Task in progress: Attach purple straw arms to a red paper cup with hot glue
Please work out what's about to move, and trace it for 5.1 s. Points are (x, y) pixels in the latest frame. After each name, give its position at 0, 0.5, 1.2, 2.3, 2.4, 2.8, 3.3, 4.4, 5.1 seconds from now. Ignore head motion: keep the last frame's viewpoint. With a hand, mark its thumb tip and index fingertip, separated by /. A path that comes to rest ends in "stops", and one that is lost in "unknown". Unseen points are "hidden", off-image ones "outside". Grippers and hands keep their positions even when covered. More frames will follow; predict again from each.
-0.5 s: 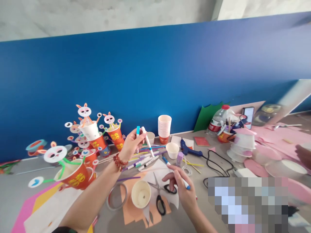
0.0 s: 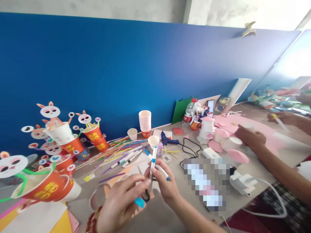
white marker with dark blue cap: (158, 166) (150, 196) (158, 207) (161, 215) (163, 228) (207, 197) (165, 202) (176, 196) (135, 227)
white marker with turquoise cap: (138, 201) (129, 196) (130, 216) (132, 216) (128, 229) outside outside hidden outside
white marker with light blue band: (153, 165) (133, 197) (130, 219) (131, 219) outside outside outside hidden hidden
white paper sheet: (34, 222) (34, 222) (34, 222) (34, 222) (34, 222) (34, 222) (34, 222) hidden outside
left hand: (143, 195)/(149, 183) (135, 185)/(140, 191) (140, 200)/(143, 201) (140, 209)/(146, 210) (139, 221)/(145, 220) unknown
right hand: (152, 170)/(150, 167) (141, 203)/(133, 197) (154, 204)/(148, 206) (162, 210)/(151, 216) (156, 228)/(143, 231) (197, 187)/(193, 192) (158, 203)/(154, 197) (168, 189)/(164, 188) (127, 232)/outside

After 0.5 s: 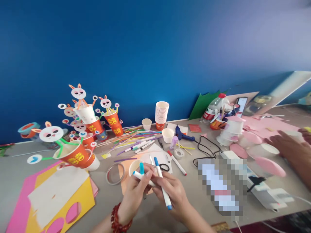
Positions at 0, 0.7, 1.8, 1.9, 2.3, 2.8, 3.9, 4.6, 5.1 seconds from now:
white marker with dark blue cap: (163, 183) (171, 195) (174, 203) (175, 214) (229, 200) (177, 193) (188, 190) (146, 206) (138, 210)
white marker with turquoise cap: (143, 178) (142, 195) (144, 196) (140, 205) (106, 212) (57, 222) hidden (113, 216) (115, 214)
white marker with light blue band: (145, 180) (141, 198) (141, 198) (136, 208) (105, 217) (58, 230) hidden hidden hidden
white paper sheet: (57, 192) (57, 192) (57, 192) (57, 192) (57, 192) (57, 192) hidden (99, 213) (95, 217)
left hand: (150, 171)/(154, 176) (154, 185)/(156, 186) (153, 192)/(157, 195) (152, 202)/(156, 202) unknown
right hand: (153, 187)/(147, 180) (166, 191)/(160, 191) (174, 199)/(163, 201) (170, 213)/(156, 211) (217, 187)/(211, 191) (170, 191)/(166, 185) (181, 181)/(176, 180) (138, 207)/(134, 208) (132, 209)/(128, 212)

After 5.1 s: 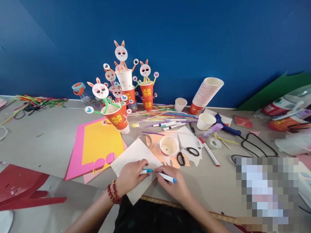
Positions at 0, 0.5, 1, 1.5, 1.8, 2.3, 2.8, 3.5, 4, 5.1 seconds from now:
white marker with dark blue cap: (165, 177) (177, 176) (165, 178) (166, 181) (175, 183) (173, 182) (180, 179) (184, 171) (221, 172) (166, 176)
white marker with turquoise cap: (143, 172) (134, 162) (139, 163) (139, 163) (138, 157) (146, 165) (143, 165) (160, 164) (210, 166) (165, 171)
white marker with light blue band: hidden hidden hidden hidden hidden (145, 169) (144, 175) (142, 170) (128, 174) (134, 177)
left hand: (149, 173)/(147, 167) (141, 160)/(143, 161) (147, 161)/(146, 166) (147, 162)/(146, 165) (147, 154)/(146, 162) (156, 155)/(157, 163) (149, 151)/(157, 155) (148, 167)/(152, 163) (140, 171)/(135, 179) (148, 179)/(148, 177)
right hand: (160, 174)/(156, 175) (167, 173)/(164, 172) (159, 175)/(158, 177) (162, 178)/(161, 182) (166, 178)/(162, 176) (164, 174)/(160, 173) (175, 171)/(168, 174) (172, 164)/(167, 164) (188, 162)/(185, 163) (163, 172)/(162, 173)

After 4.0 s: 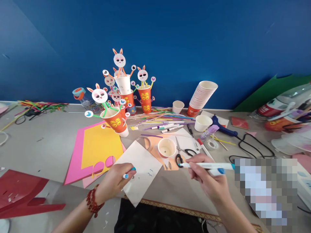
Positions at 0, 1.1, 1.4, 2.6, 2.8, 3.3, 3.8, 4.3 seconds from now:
white marker with dark blue cap: (215, 172) (164, 177) (182, 176) (186, 171) (167, 172) (183, 171) (172, 182) (175, 167)
white marker with turquoise cap: (207, 166) (164, 173) (174, 172) (154, 127) (148, 129) stops
white marker with light blue band: (127, 175) (133, 179) (140, 183) (140, 140) (148, 154) (160, 162) (168, 190) (175, 173)
left hand: (138, 172)/(134, 180) (147, 180)/(147, 178) (150, 177)/(152, 173) (147, 126)/(154, 124) (138, 127)/(155, 130) (151, 166)/(149, 168) (152, 193)/(146, 199) (141, 179)/(145, 175)
right hand: (184, 162)/(182, 163) (161, 173)/(160, 174) (168, 169)/(164, 171) (172, 165)/(167, 162) (157, 169)/(155, 159) (171, 162)/(167, 160) (160, 188)/(163, 191) (170, 169)/(172, 175)

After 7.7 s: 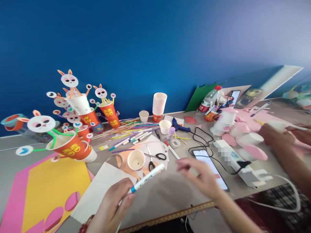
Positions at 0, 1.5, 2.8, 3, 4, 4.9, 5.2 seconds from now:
white marker with turquoise cap: (119, 145) (116, 145) (147, 110) (148, 113) stops
white marker with light blue band: (145, 179) (159, 176) (143, 115) (137, 113) stops
left hand: (133, 193)/(131, 203) (115, 148)/(116, 148) (119, 163)/(124, 160) (117, 163)/(121, 162) (114, 184)/(113, 167) stops
right hand: (185, 167)/(182, 165) (152, 168)/(156, 175) (143, 112)/(145, 111) (145, 114)/(149, 107) (157, 156)/(156, 159) (143, 132)/(143, 128) (139, 128)/(140, 126)

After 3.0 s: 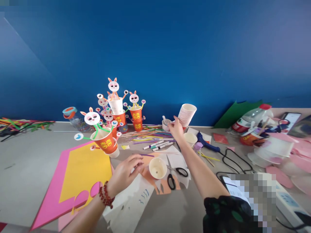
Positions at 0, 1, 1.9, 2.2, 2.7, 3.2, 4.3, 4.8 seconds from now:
white paper sheet: (128, 203) (128, 203) (128, 203) (128, 203) (128, 203) (128, 203) (116, 196) (88, 190)
white marker with pale blue cap: hidden hidden (161, 135) (160, 133) (258, 154) hidden hidden hidden
left hand: (140, 166)/(144, 166) (132, 185)/(133, 168) (132, 185)/(135, 168) (132, 185)/(135, 168) (132, 185)/(134, 168) (132, 184)/(134, 168) (106, 173)/(109, 167) (76, 176)/(76, 171)
right hand: (169, 123)/(174, 116) (180, 170)/(177, 173) (164, 140)/(164, 136) (162, 135)/(163, 133) (261, 149)/(262, 155) (190, 168)/(183, 167) (161, 195)/(166, 207) (161, 195)/(166, 207)

